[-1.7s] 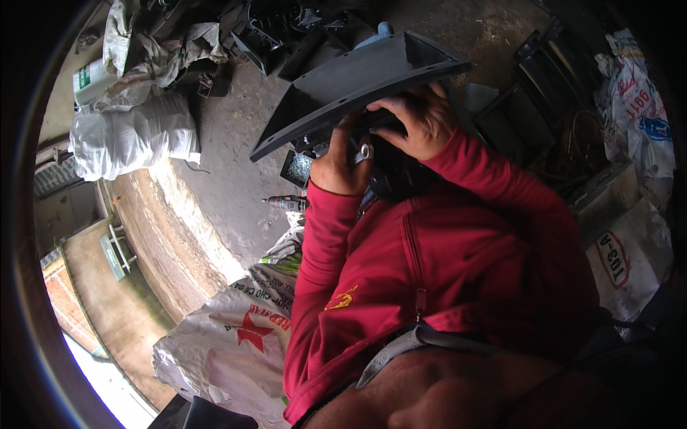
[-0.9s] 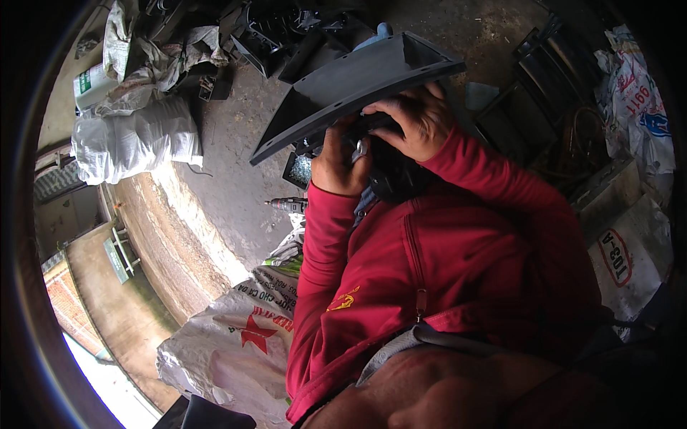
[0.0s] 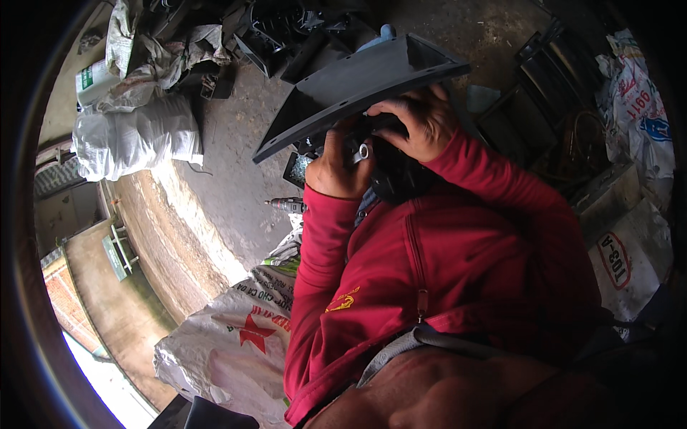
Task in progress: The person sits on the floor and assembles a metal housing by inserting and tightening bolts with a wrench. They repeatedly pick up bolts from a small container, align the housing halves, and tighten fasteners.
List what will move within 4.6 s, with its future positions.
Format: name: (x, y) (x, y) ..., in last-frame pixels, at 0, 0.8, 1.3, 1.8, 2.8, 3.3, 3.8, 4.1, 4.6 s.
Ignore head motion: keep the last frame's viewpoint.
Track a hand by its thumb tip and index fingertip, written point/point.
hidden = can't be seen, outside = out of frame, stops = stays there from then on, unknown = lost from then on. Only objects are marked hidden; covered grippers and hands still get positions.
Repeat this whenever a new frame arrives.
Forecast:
silver combination wrench: (360, 154) (370, 156) (368, 153) (367, 155) (354, 154) (298, 185) (323, 170) (348, 162) (353, 148)
left hand: (371, 147)/(351, 115) (378, 145)/(360, 116) (372, 141)/(360, 118) (372, 143)/(354, 115) (359, 147)/(342, 122) (313, 161)/(311, 145) (325, 156)/(325, 127) (345, 149)/(352, 112) (344, 146)/(348, 114)

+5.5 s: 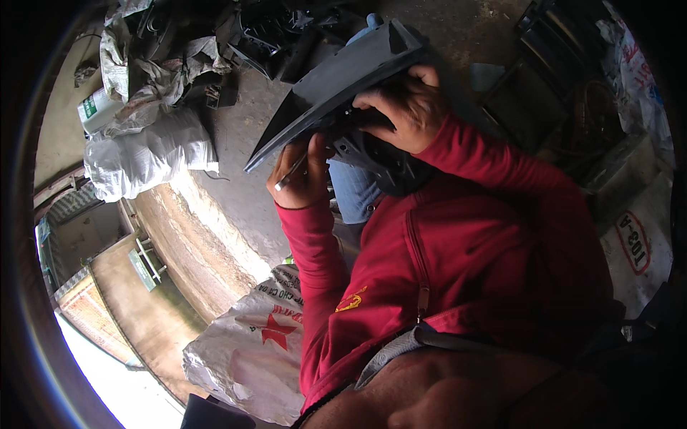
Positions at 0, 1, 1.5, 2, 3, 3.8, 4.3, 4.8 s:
silver combination wrench: (295, 167) (324, 158) (286, 176) (300, 155) (287, 180) (294, 179) (281, 162) (338, 164)
left hand: (320, 141)/(315, 135) (340, 121)/(333, 111) (297, 145)/(310, 133) (327, 124)/(327, 118) (303, 142)/(308, 132) (313, 139)/(315, 131) (306, 129)/(317, 120) (349, 126)/(342, 119)

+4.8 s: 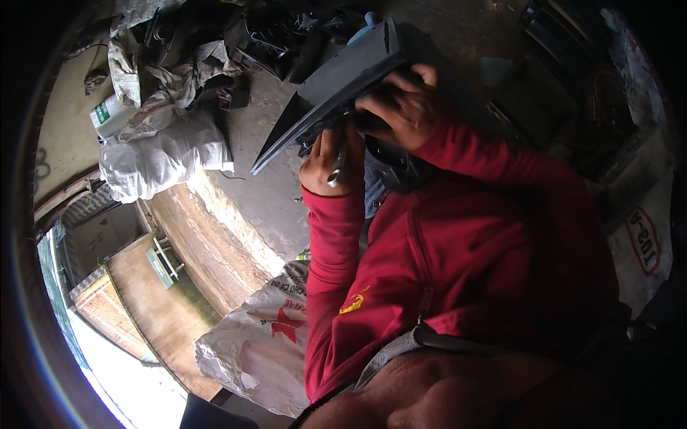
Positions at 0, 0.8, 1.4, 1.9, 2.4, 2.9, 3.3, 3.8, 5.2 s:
dark gray metal housing: (337, 90) (337, 90) (336, 91) (335, 91) (339, 89) (336, 91) (336, 89) (340, 89) (342, 108)
silver combination wrench: (339, 163) (339, 162) (306, 168) (279, 181) (311, 150) (340, 165) (276, 182) (312, 149) (309, 146)
left hand: (349, 126)/(342, 120) (350, 127)/(343, 120) (328, 133)/(323, 124) (297, 143)/(308, 135) (335, 123)/(333, 118) (347, 126)/(341, 120) (296, 146)/(308, 139) (335, 121)/(332, 119) (330, 127)/(334, 120)
right hand: (365, 128)/(357, 105) (364, 128)/(360, 106) (362, 126)/(357, 104) (363, 126)/(361, 106) (365, 124)/(362, 104) (364, 127)/(356, 105) (362, 125)/(360, 106) (365, 125)/(362, 108) (372, 123)/(372, 107)

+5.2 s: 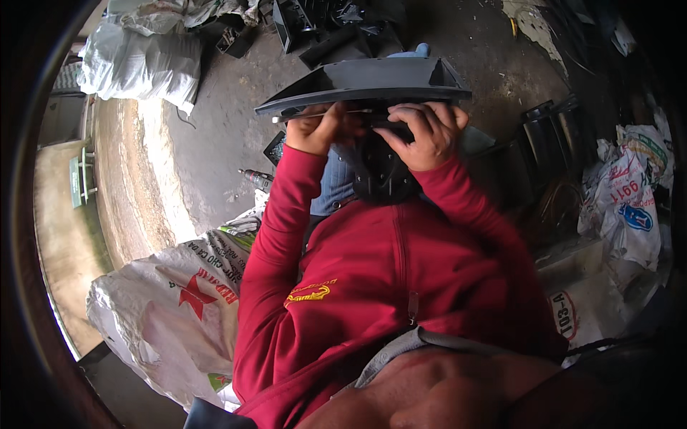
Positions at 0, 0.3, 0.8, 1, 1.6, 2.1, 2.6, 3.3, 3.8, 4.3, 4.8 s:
silver combination wrench: (317, 115) (337, 132) (308, 120) (344, 138) (314, 132) (311, 122) (385, 134) (377, 139) (318, 132) (325, 143) (315, 135)
left hand: (349, 108)/(352, 105) (367, 116)/(360, 116) (336, 107)/(345, 108) (370, 119)/(364, 114) (352, 117)/(350, 112) (343, 107)/(352, 111) (372, 118)/(374, 111) (377, 119)/(374, 111) (346, 117)/(351, 111) (356, 121)/(356, 115) (355, 113)/(359, 113)

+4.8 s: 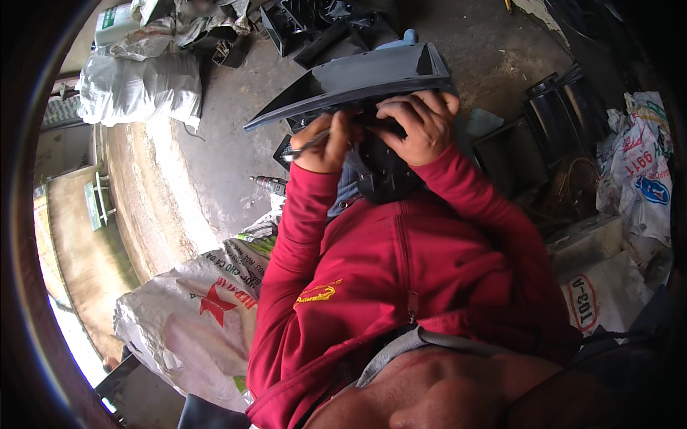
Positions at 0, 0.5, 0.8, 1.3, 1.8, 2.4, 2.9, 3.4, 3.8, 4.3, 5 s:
silver combination wrench: (308, 145) (329, 155) (400, 117) (348, 125) (329, 124) (409, 115) (281, 137) (389, 132) (289, 149) (375, 123) (318, 150)
left hand: (345, 118)/(350, 116) (351, 127)/(351, 118) (380, 117)/(371, 108) (363, 113)/(355, 114) (351, 112)/(357, 108) (387, 117)/(379, 109) (317, 117)/(327, 113) (371, 124)/(368, 113) (324, 126)/(324, 125) (368, 113)/(363, 106) (347, 124)/(339, 118)
right hand: (376, 127)/(383, 114) (375, 124)/(382, 109) (384, 123)/(397, 96) (382, 113)/(390, 96) (382, 115)/(387, 95) (379, 116)/(389, 92) (375, 120)/(385, 102) (374, 122)/(376, 100) (370, 125)/(374, 99) (371, 123)/(373, 92) (368, 124)/(376, 106)

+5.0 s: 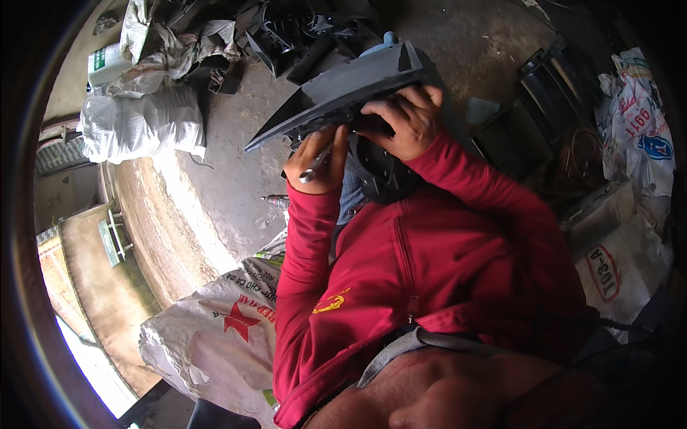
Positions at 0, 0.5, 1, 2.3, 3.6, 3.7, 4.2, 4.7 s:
dark gray metal housing: (345, 97) (345, 100) (342, 96) (349, 98) (354, 108) (355, 109) (348, 107) (336, 115)
silver combination wrench: (319, 161) (328, 162) (339, 135) (298, 163) (307, 175) (309, 175) (303, 164) (300, 131)
left hand: (342, 133)/(334, 129) (345, 131)/(341, 125) (351, 122)/(351, 114) (313, 136)/(327, 127) (326, 138)/(334, 130) (327, 140)/(334, 131) (321, 140)/(334, 136) (297, 144)/(292, 121)
right hand: (364, 130)/(368, 112) (366, 131)/(365, 111) (366, 132)/(360, 105) (368, 134)/(372, 115) (392, 123)/(398, 61) (393, 123)/(399, 62) (397, 122)/(405, 59) (382, 128)/(365, 65)

